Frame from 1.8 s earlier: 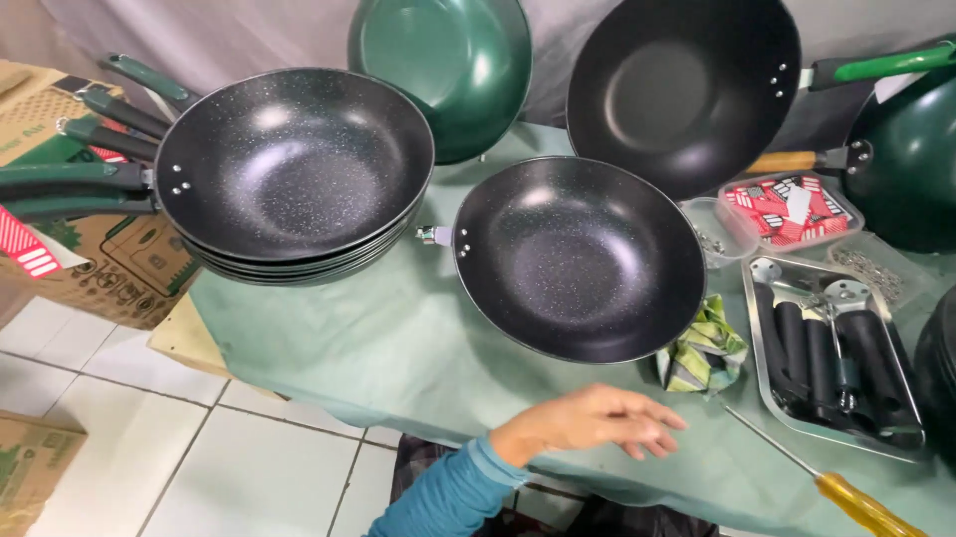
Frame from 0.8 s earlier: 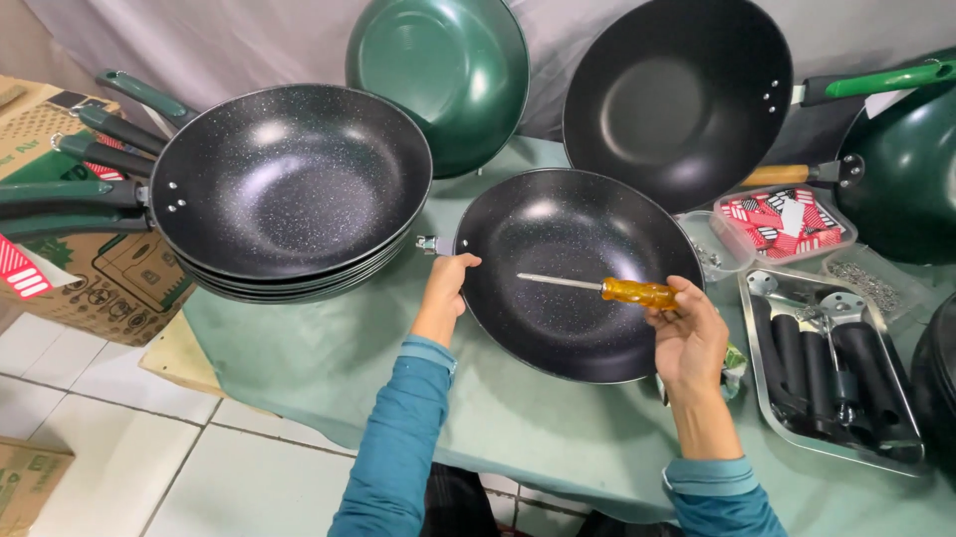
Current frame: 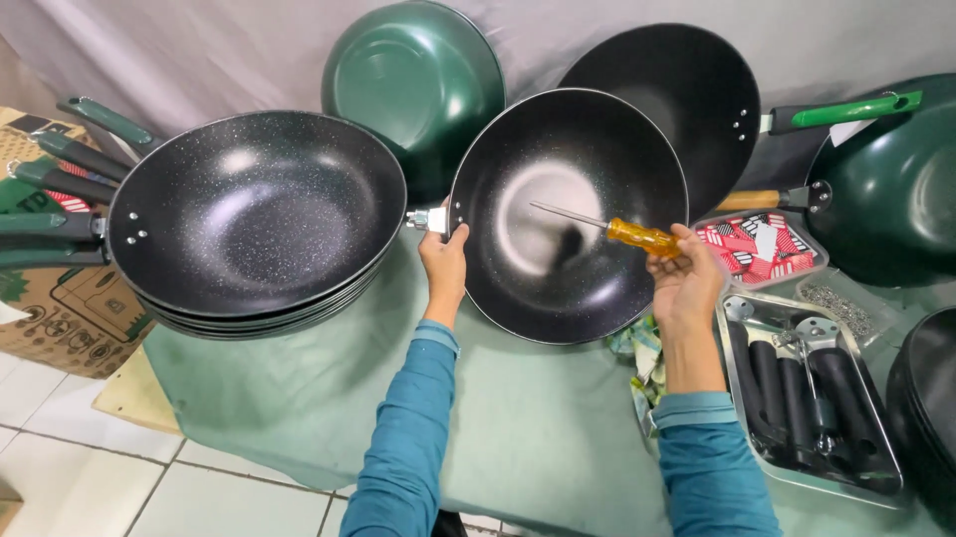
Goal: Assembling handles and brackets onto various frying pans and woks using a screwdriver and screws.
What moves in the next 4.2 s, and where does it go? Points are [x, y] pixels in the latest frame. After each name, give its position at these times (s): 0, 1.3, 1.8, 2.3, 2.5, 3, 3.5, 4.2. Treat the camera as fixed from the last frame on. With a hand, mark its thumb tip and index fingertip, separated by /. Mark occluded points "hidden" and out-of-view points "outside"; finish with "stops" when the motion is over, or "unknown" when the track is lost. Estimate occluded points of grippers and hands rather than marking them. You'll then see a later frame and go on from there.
black speckled wok with metal bracket: [569, 216] [610, 213] stops
yellow-handled screwdriver: [614, 228] [569, 212] [569, 213] [566, 217] [562, 221] [560, 197] [563, 204] [564, 207]
left hand: [467, 224]/[453, 199] [491, 219]/[482, 195] [491, 220]/[484, 193] [490, 217]/[483, 189] stops
right hand: [682, 242]/[677, 227] [641, 230]/[639, 215] [639, 232]/[636, 216] [632, 236]/[629, 220] [624, 241]/[621, 225] [629, 225]/[639, 194] [632, 231]/[635, 207] [630, 240]/[626, 212]

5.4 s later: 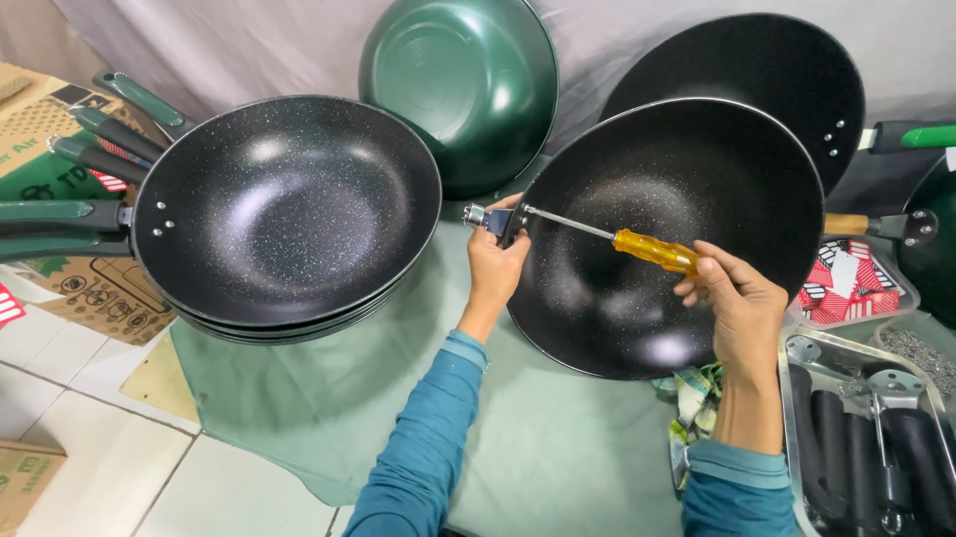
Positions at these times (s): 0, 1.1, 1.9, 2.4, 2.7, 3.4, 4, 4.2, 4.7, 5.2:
black speckled wok with metal bracket: [665, 239] [659, 236] [665, 238] [671, 241] [674, 242] [685, 248] [684, 249] [682, 248] [682, 246] [682, 240]
yellow-handled screwdriver: [620, 240] [618, 239] [625, 238] [629, 233] [632, 233] [639, 241] stops
right hand: [700, 263]/[698, 244] [691, 271]/[697, 247] [708, 264]/[709, 238] [712, 259]/[717, 232] [715, 260]/[725, 232] [724, 258]/[721, 243] [721, 269]/[726, 241] [721, 263]/[723, 239] [726, 276]/[725, 240] [727, 265]/[719, 245]

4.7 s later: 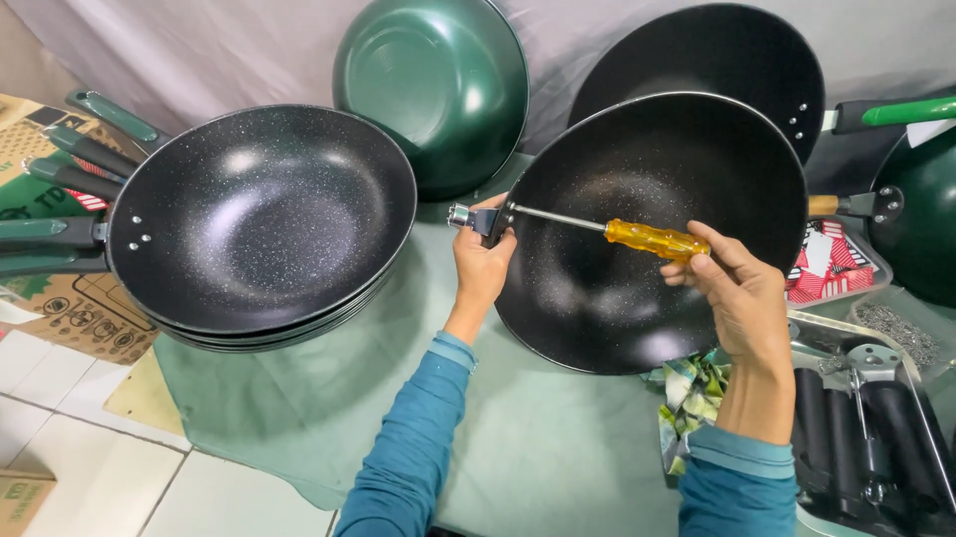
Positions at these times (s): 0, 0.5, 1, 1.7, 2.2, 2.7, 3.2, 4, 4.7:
left hand: [512, 230]/[511, 198] [512, 229]/[509, 198] [513, 230]/[511, 198] [511, 230]/[508, 198] [490, 213]/[510, 198] [501, 216]/[511, 200] stops
right hand: [693, 259]/[692, 224] [694, 247]/[687, 229] [691, 244]/[687, 225] [688, 250]/[689, 222] [692, 250]/[692, 219] [701, 240]/[690, 221] [697, 248]/[694, 218] [698, 238]/[685, 221] [691, 237]/[680, 225]

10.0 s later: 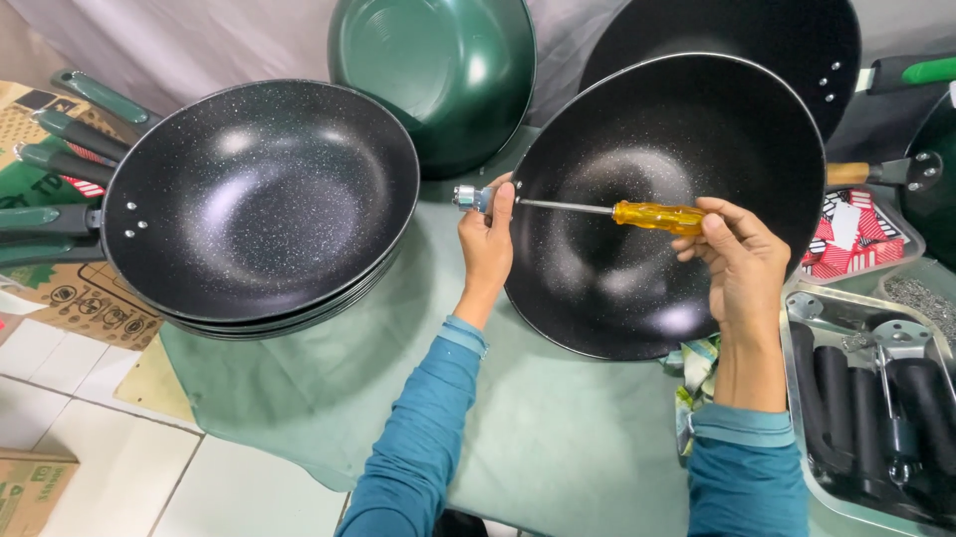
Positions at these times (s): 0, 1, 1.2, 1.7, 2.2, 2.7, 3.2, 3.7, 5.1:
right hand: [703, 217]/[699, 201] [684, 226]/[690, 199] [685, 228]/[690, 200] [689, 224]/[694, 200] [689, 228]/[695, 203] [692, 220]/[688, 209] [679, 235]/[682, 211] [680, 228]/[680, 207] [678, 230]/[681, 203]

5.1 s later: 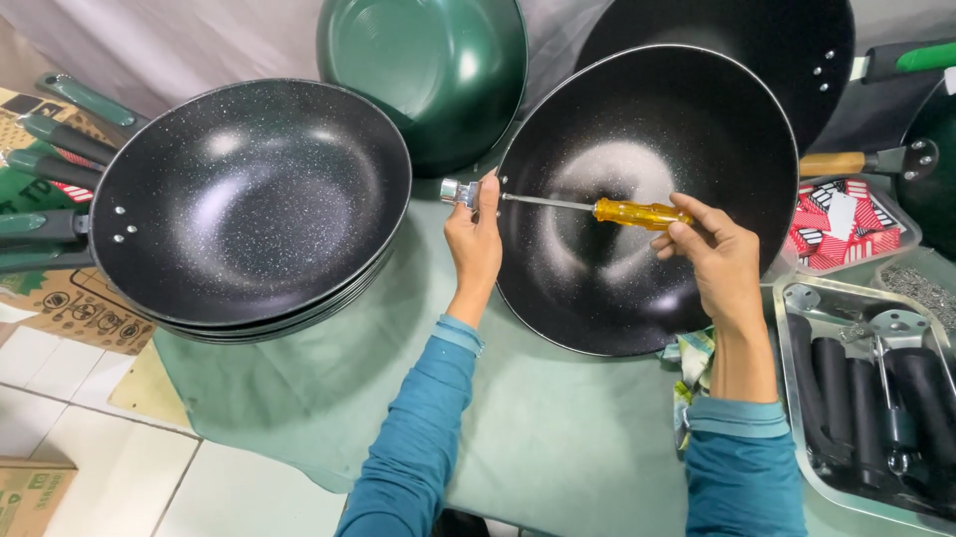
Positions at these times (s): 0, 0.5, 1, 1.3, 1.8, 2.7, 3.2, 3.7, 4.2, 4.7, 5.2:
black speckled wok with metal bracket: [647, 200] [645, 200] [644, 200] [646, 200] [645, 201] [645, 200] [645, 201] [644, 201] [639, 208] [610, 230] [618, 283]
yellow-handled screwdriver: [600, 209] [599, 214] [599, 211] [599, 209] [600, 213] [599, 210] [598, 209] [598, 212] [599, 215] [579, 238] [571, 269]
left hand: [494, 185]/[497, 182] [494, 185]/[496, 181] [493, 185]/[497, 180] [493, 185]/[496, 178] [493, 186]/[496, 177] [493, 184]/[496, 178] [492, 185]/[496, 179] [493, 187]/[496, 178] [491, 186]/[491, 179] [466, 227]/[468, 229] [464, 255]/[467, 268]
right hand: [673, 225]/[675, 197] [686, 211]/[669, 204] [681, 212]/[674, 195] [681, 209]/[673, 196] [684, 209]/[675, 200] [676, 213]/[677, 194] [678, 215]/[676, 196] [677, 213]/[671, 199] [680, 213]/[671, 202] [647, 242]/[646, 219] [630, 277]/[625, 253]

